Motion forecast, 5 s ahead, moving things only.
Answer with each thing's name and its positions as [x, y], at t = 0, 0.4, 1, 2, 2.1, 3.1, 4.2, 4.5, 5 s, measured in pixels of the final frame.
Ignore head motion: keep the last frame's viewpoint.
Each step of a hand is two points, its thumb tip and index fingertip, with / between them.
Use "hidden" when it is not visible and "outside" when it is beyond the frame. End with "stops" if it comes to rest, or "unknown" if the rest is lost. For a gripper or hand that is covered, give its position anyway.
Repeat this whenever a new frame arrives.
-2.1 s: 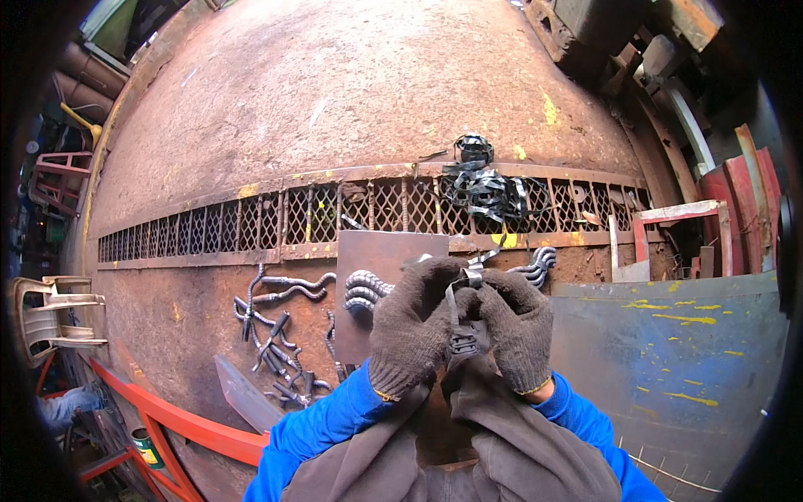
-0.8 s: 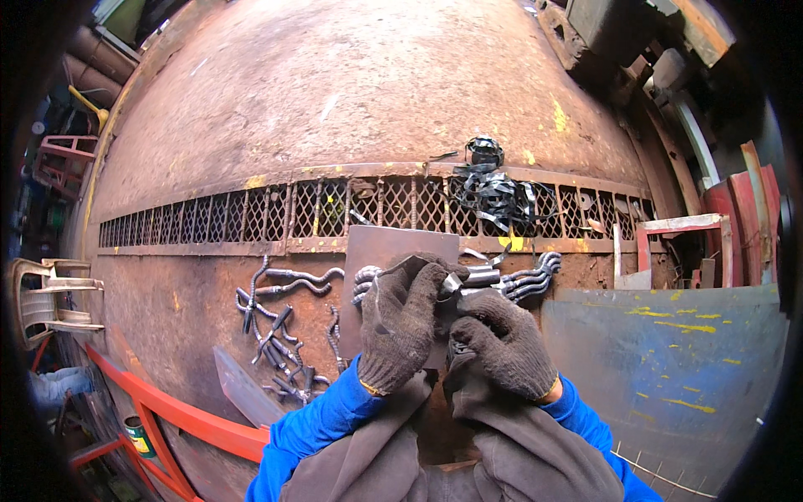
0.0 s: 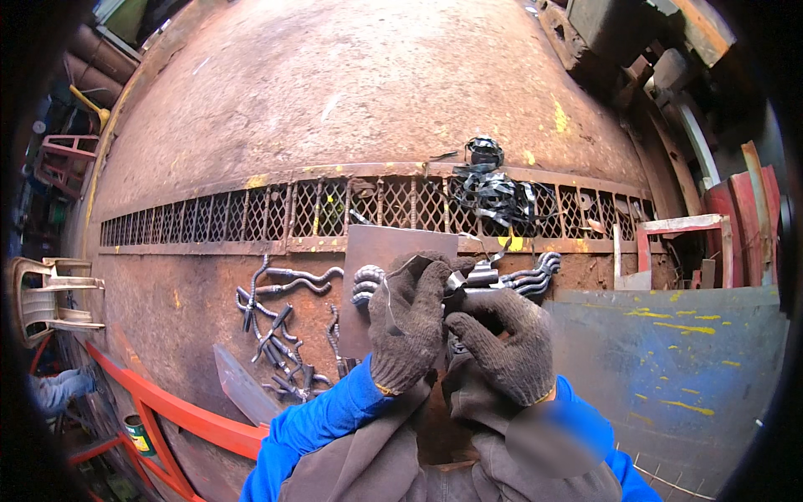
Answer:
bundle of bent metal pipes: [373, 285] [373, 285] [373, 285] [373, 285] [373, 285] [373, 285] [373, 285] [373, 285] [448, 281]
black plastic strap piece: [452, 284] [449, 290] [442, 309] [510, 284] [511, 286] [453, 291] [503, 326] [493, 305] [467, 283]
left hand: [439, 267]/[448, 265] [433, 267]/[443, 265] [428, 267]/[437, 269] [502, 336]/[506, 336] [503, 336]/[507, 337] [460, 303]/[450, 260] [460, 312]/[469, 314] [478, 319]/[486, 305] [473, 314]/[479, 283]
right hand: [450, 327]/[463, 309] [452, 339]/[456, 324] [449, 359]/[449, 343] [511, 286]/[502, 294] [514, 284]/[505, 294] [474, 341]/[472, 315] [549, 276]/[540, 266] [512, 290]/[508, 280] [480, 264]/[474, 257]

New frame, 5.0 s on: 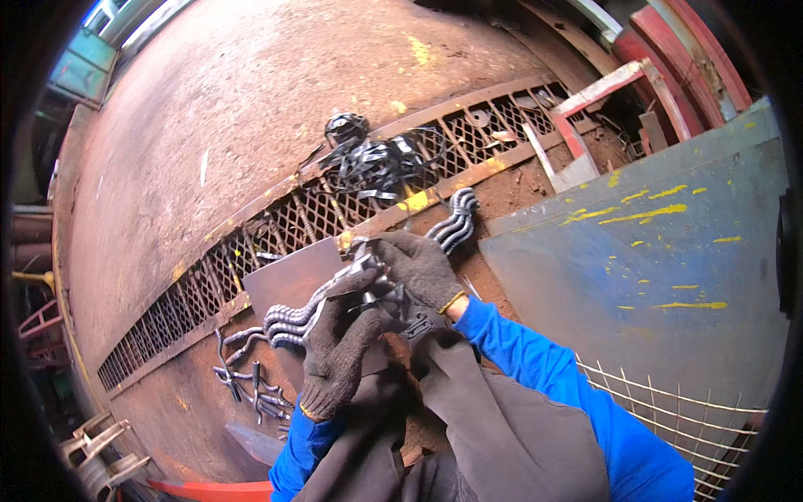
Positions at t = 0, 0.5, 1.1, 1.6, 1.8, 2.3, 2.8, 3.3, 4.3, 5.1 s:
bundle of bent metal pipes: [336, 291] [357, 291] [359, 294] [362, 293] [363, 293] [362, 290] [361, 293] [339, 304] [351, 298] [350, 296]
black plastic strap piece: [366, 279] [363, 286] [354, 294] [351, 295] [354, 294] [352, 288] [350, 284] [330, 296] [340, 293] [338, 295]
left hand: [373, 313]/[368, 278] [371, 317]/[354, 276] [352, 299]/[342, 268] [358, 300]/[340, 263] [361, 299]/[343, 261] [372, 301]/[354, 264] [370, 308]/[350, 270] [304, 339]/[300, 288] [358, 323]/[340, 261] [350, 321]/[338, 268]
right hand: [378, 249]/[374, 242] [374, 258]/[366, 250] [380, 279]/[367, 263] [383, 281]/[374, 279] [385, 287]/[376, 290] [392, 295]/[379, 292] [389, 300]/[369, 292] [384, 298]/[370, 295] [383, 285]/[376, 285] [397, 305]/[388, 289]

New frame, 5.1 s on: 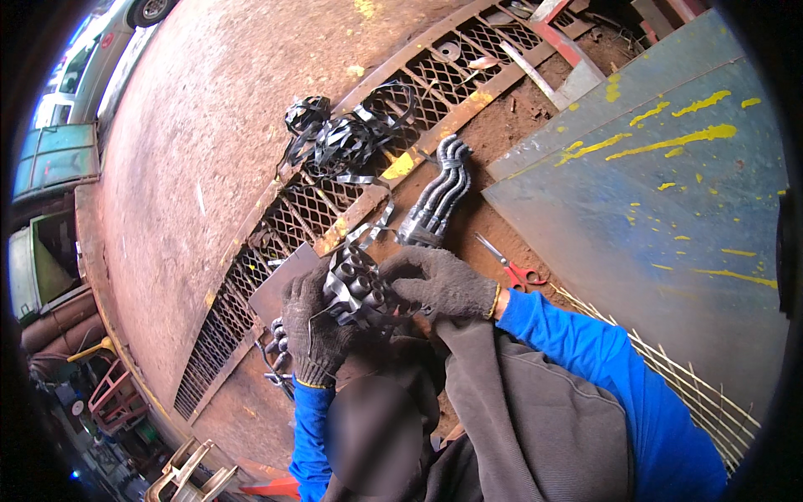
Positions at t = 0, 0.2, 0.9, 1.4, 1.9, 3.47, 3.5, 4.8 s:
black plastic strap piece: [336, 291] [337, 293] [354, 281] [364, 282] [368, 287] [372, 285] [372, 285] [342, 300]
left hand: [356, 313]/[328, 265] [357, 313]/[326, 263] [345, 292]/[315, 250] [349, 286]/[317, 249] [371, 292]/[316, 249] [366, 285]/[318, 245] [366, 284]/[316, 245] [318, 268]/[317, 254]
right hand: [395, 290]/[386, 272] [384, 265]/[381, 253] [337, 245]/[336, 242] [350, 253]/[344, 246] [345, 251]/[342, 247] [356, 245]/[348, 244] [357, 246]/[348, 245] [354, 253]/[331, 246]

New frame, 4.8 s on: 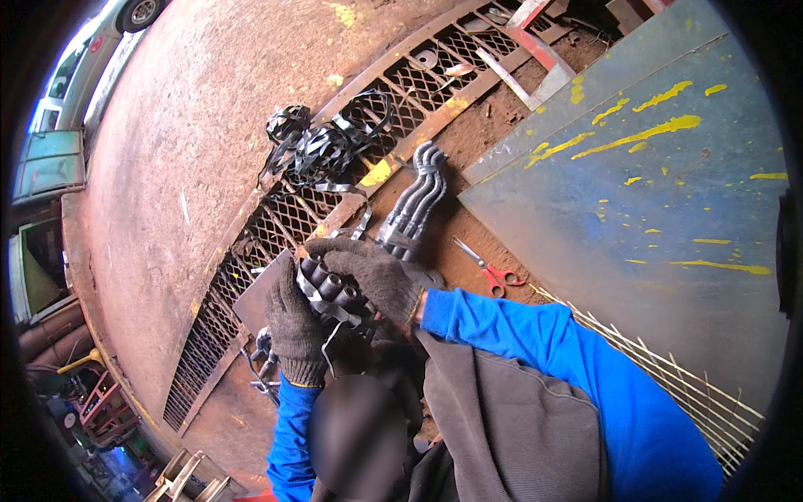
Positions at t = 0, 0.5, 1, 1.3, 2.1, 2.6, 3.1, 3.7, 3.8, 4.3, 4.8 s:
black plastic strap piece: [324, 305] [321, 305] [320, 306] [318, 308] [315, 310] [319, 309] [317, 313] [319, 317] [321, 318] [324, 327] [322, 328]
left hand: [299, 274]/[299, 261] [311, 285]/[293, 259] [318, 296]/[289, 260] [309, 291]/[290, 260] [314, 301]/[290, 265] [323, 302]/[300, 263] [318, 310]/[291, 265] [333, 314]/[298, 267] [331, 313]/[299, 268] [323, 317]/[295, 274] [335, 321]/[301, 282]
right hand: [334, 259]/[312, 253] [304, 260]/[304, 258] [310, 264]/[305, 264] [319, 242]/[308, 247] [348, 223]/[312, 247] [348, 219]/[315, 248] [346, 229]/[319, 247] [330, 245]/[315, 251] [335, 248]/[316, 252] [335, 257]/[322, 258] [339, 262]/[321, 263]

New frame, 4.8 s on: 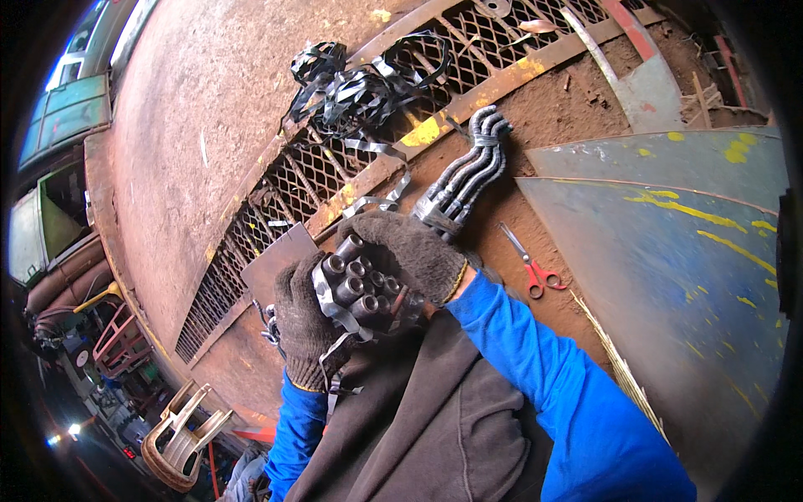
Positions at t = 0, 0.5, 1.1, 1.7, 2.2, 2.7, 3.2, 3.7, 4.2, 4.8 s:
right hand: [363, 237]/[342, 236] [362, 241]/[343, 238] [369, 228]/[340, 224] [363, 235]/[341, 233] [391, 256]/[374, 231] [398, 274]/[386, 256] [385, 272]/[376, 249] [385, 279]/[368, 254] [381, 282]/[362, 255] [376, 240]/[365, 219]

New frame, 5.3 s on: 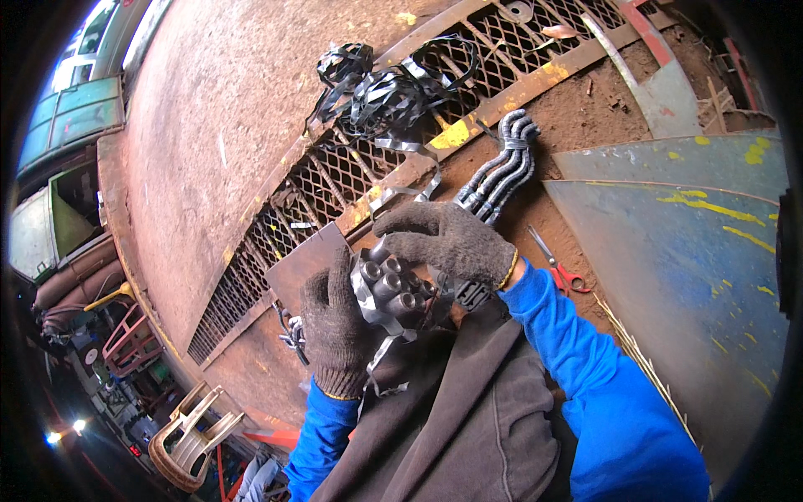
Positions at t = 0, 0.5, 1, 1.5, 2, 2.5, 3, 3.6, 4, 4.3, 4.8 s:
bundle of bent metal pipes: [386, 285] [390, 283] [392, 286] [395, 285] [395, 287] [385, 290] [388, 296] [388, 297] [392, 294] [390, 306] [401, 280]
black plastic strap piece: [374, 312] [377, 310] [390, 303] [402, 297] [402, 302] [380, 310] [377, 316] [382, 318] [395, 315] [394, 318] [418, 276]
left hand: [378, 305]/[341, 251] [385, 303]/[342, 245] [391, 306]/[350, 240] [399, 301]/[353, 240] [407, 304]/[368, 268] [399, 314]/[355, 261] [398, 312]/[358, 259] [398, 316]/[358, 261] [396, 317]/[359, 272] [393, 310]/[360, 284] [406, 281]/[379, 256]
right hand: [393, 253]/[383, 238] [380, 240]/[372, 231] [382, 244]/[384, 229] [401, 247]/[392, 235] [408, 260]/[384, 238] [400, 253]/[377, 249] [424, 281]/[404, 267] [412, 319]/[394, 256] [427, 324]/[400, 255] [403, 291]/[385, 257] [414, 259]/[404, 247]

